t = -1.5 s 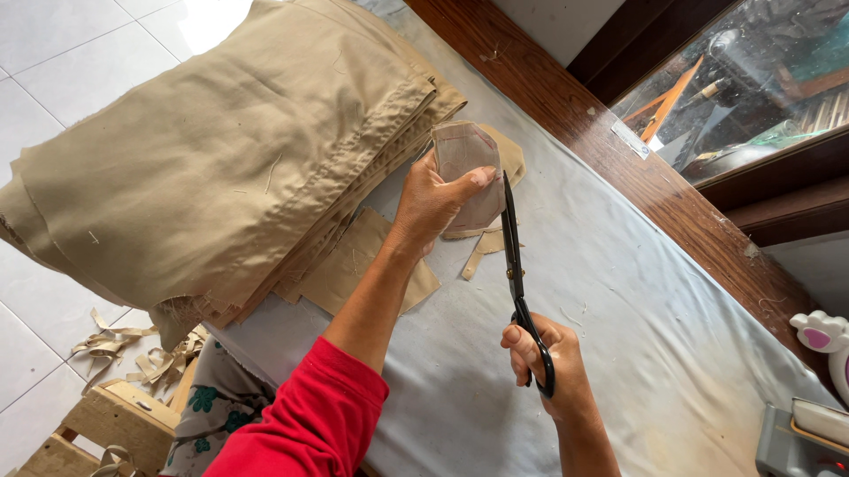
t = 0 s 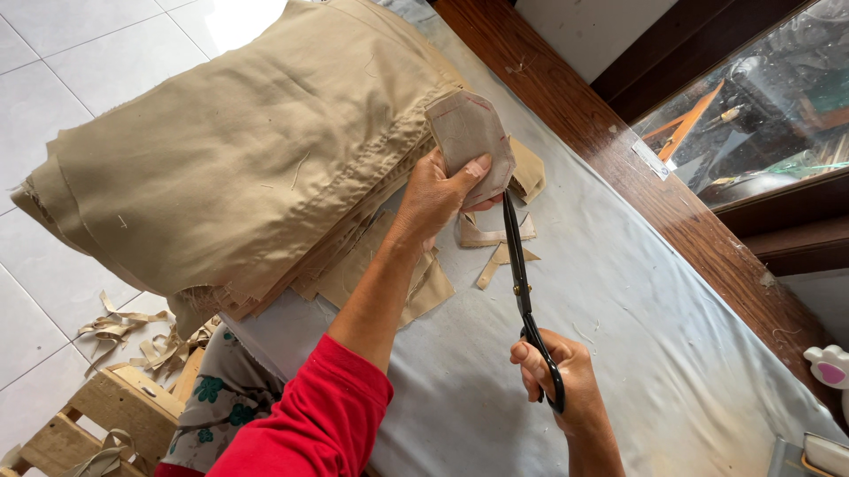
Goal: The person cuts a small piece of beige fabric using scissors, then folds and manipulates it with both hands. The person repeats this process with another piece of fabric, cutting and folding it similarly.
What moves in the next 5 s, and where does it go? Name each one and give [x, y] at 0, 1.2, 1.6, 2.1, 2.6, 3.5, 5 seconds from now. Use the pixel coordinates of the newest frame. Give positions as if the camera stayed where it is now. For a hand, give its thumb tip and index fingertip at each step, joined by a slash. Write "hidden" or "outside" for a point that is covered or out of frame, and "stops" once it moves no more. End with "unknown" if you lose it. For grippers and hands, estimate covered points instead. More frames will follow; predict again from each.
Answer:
small beige fabric flap with angled corners: [471, 143] [474, 145] [486, 138] [486, 149] [487, 152] [499, 171] [488, 147]
left hand: [486, 159]/[491, 148] [479, 184]/[481, 145] [481, 174]/[482, 179] [485, 175]/[499, 173] [491, 177]/[501, 174] [501, 173]/[509, 173] [498, 161]/[504, 152]

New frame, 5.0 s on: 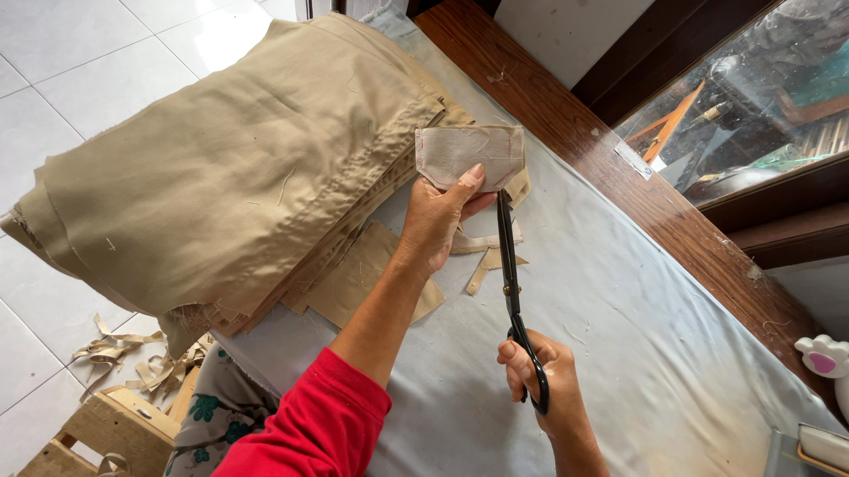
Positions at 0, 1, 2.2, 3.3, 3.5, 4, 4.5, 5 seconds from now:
black tailor scissors: [511, 290] [505, 291] [509, 289] [526, 284] [526, 283] [535, 282] [533, 285] [541, 283]
small beige fabric flap with angled corners: [470, 156] [455, 150] [461, 154] [482, 178] [484, 184] [496, 196] [498, 193] [507, 198]
left hand: [480, 170]/[486, 161] [479, 172]/[483, 173] [480, 181]/[495, 172] [513, 189]/[511, 178] [520, 195]/[510, 180] [531, 208]/[521, 194] [533, 207]/[525, 191] [541, 217]/[538, 206]
right hand: [501, 345]/[506, 366] [493, 348]/[506, 369] [497, 344]/[510, 368] [509, 341]/[499, 347] [507, 342]/[498, 348] [515, 334]/[503, 349] [509, 331]/[506, 359] [518, 330]/[509, 353]

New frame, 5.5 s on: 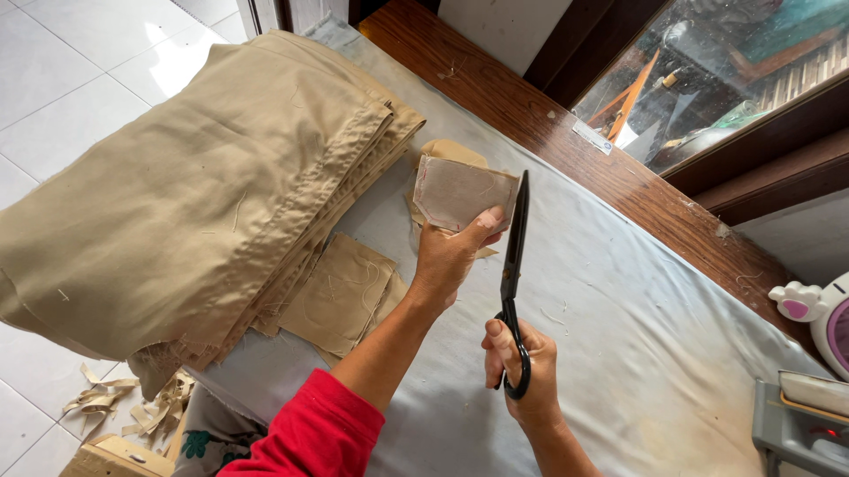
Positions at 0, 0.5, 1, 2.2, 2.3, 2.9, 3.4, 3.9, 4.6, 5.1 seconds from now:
black tailor scissors: [509, 276] [595, 284] [595, 296] stops
small beige fabric flap with angled corners: [463, 195] [413, 156] [454, 194] [469, 212] [467, 208] [479, 219] [474, 215] [473, 204] [485, 233] [488, 239]
left hand: [498, 212]/[494, 197] [445, 197]/[431, 186] [453, 216]/[452, 201] [479, 210]/[461, 214] [477, 211]/[459, 215] [481, 202]/[466, 220] [465, 213]/[469, 215] [461, 215]/[467, 214] [497, 225]/[494, 219] [497, 241]/[493, 243]
right hand: [489, 321]/[489, 349] [585, 333]/[605, 346] [537, 260]/[545, 216] [473, 226]/[481, 205] [456, 243]/[479, 206] [485, 220]/[492, 226] [481, 221]/[482, 222] [484, 221]/[489, 223] [521, 208]/[496, 213] [510, 225]/[503, 227]

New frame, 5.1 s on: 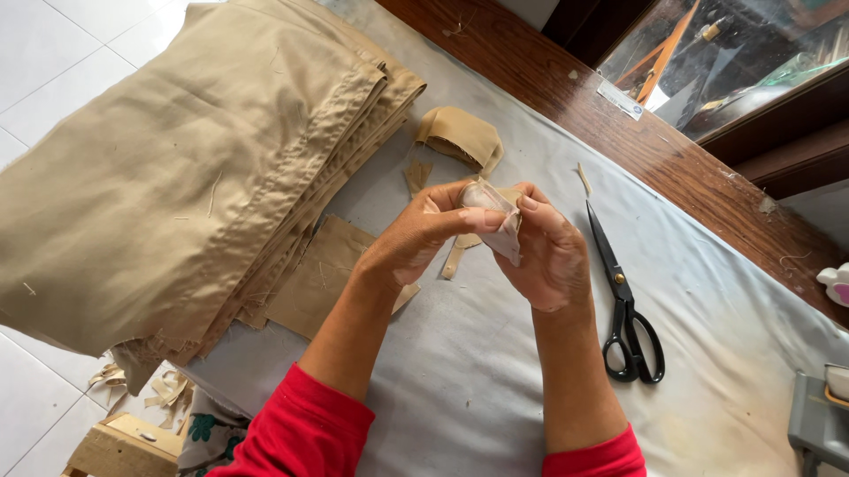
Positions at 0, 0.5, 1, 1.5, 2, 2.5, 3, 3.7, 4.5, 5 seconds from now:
small beige fabric flap with angled corners: [495, 219] [486, 209] [503, 209] [479, 192] [511, 216] [481, 202] [487, 194] [482, 187] [514, 209] [503, 192]
left hand: [503, 223]/[500, 224] [473, 191]/[469, 184] [501, 208]/[498, 181] [468, 181]/[475, 182] [507, 209]/[503, 215] [497, 198]/[473, 177] [500, 196]/[493, 185] [483, 184]/[497, 156] [500, 189]/[508, 185] [490, 176]/[494, 162]
right hand: [521, 202]/[512, 205] [482, 217]/[495, 202] [518, 211]/[532, 220] [475, 230]/[486, 219] [528, 195]/[542, 215] [510, 206]/[520, 204] [518, 214]/[524, 219] [518, 181]/[509, 186] [561, 177]/[550, 184] [548, 174]/[533, 187]

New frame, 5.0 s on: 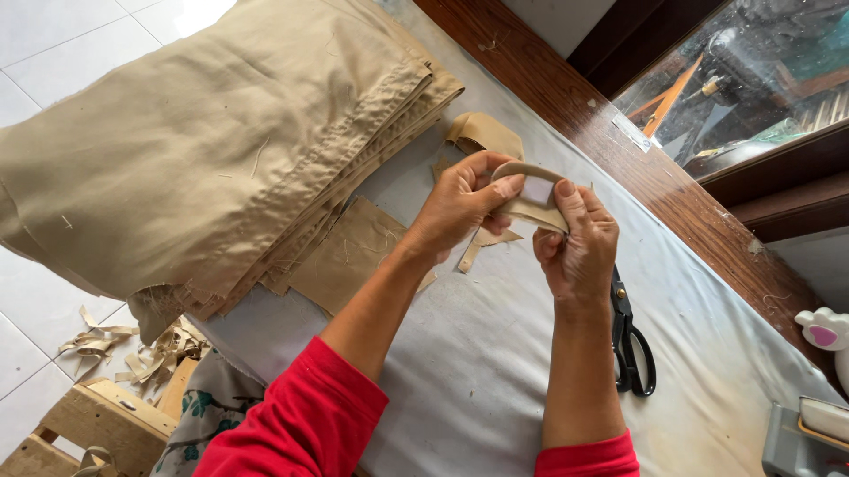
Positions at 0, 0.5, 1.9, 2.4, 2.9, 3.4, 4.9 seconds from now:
black tailor scissors: [620, 294] [620, 294] [620, 294] [620, 294] [620, 294] [620, 294] [581, 269]
small beige fabric flap with angled corners: [529, 195] [506, 177] [519, 172] [459, 234] [403, 292] hidden hidden
rectangular beige fabric piece: [350, 256] [350, 256] [350, 256] [350, 256] [350, 256] [393, 236] [478, 153]
left hand: [522, 177]/[524, 165] [479, 149]/[504, 162] [435, 122]/[440, 129] [480, 141]/[479, 140] [444, 163]/[451, 166] [372, 290]/[375, 256] [453, 153]/[463, 190]
right hand: [573, 183]/[557, 194] [544, 188]/[542, 190] [555, 170]/[557, 163] [432, 225]/[427, 201] [424, 254]/[427, 251] [438, 247]/[432, 248] [605, 360]/[588, 332]

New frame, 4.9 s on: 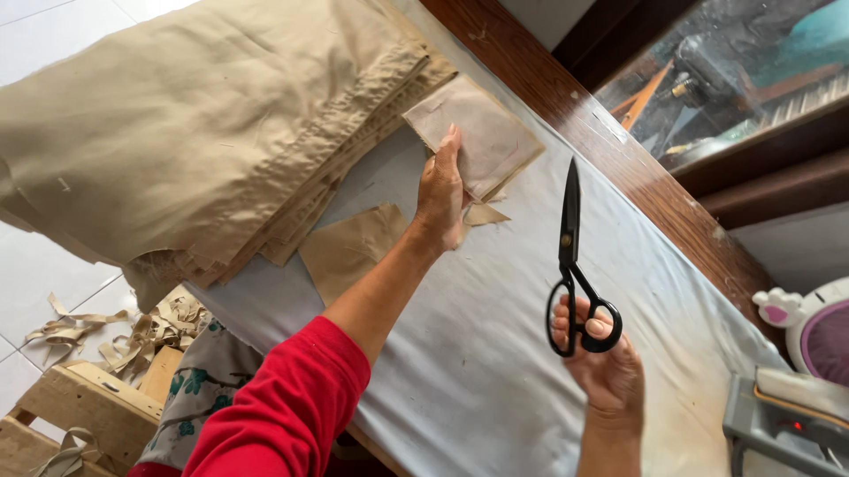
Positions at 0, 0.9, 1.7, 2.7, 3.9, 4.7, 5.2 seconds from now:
black tailor scissors: [568, 248] [480, 215] [500, 212] [518, 226] [477, 216] stops
rectangular beige fabric piece: [474, 135] [427, 101] [442, 112] [479, 185] [417, 108] [421, 120] [420, 121]
left hand: [453, 131]/[461, 167] [460, 127]/[445, 97] [458, 136]/[451, 107] [479, 170]/[504, 181] [451, 126]/[443, 109] [459, 135]/[455, 119] [456, 132]/[451, 114]
right hand: [590, 331]/[574, 306] [476, 290]/[448, 272] [497, 280]/[465, 262] [519, 273]/[485, 256] [473, 283]/[452, 275] [475, 271]/[469, 286] [466, 270]/[482, 305]

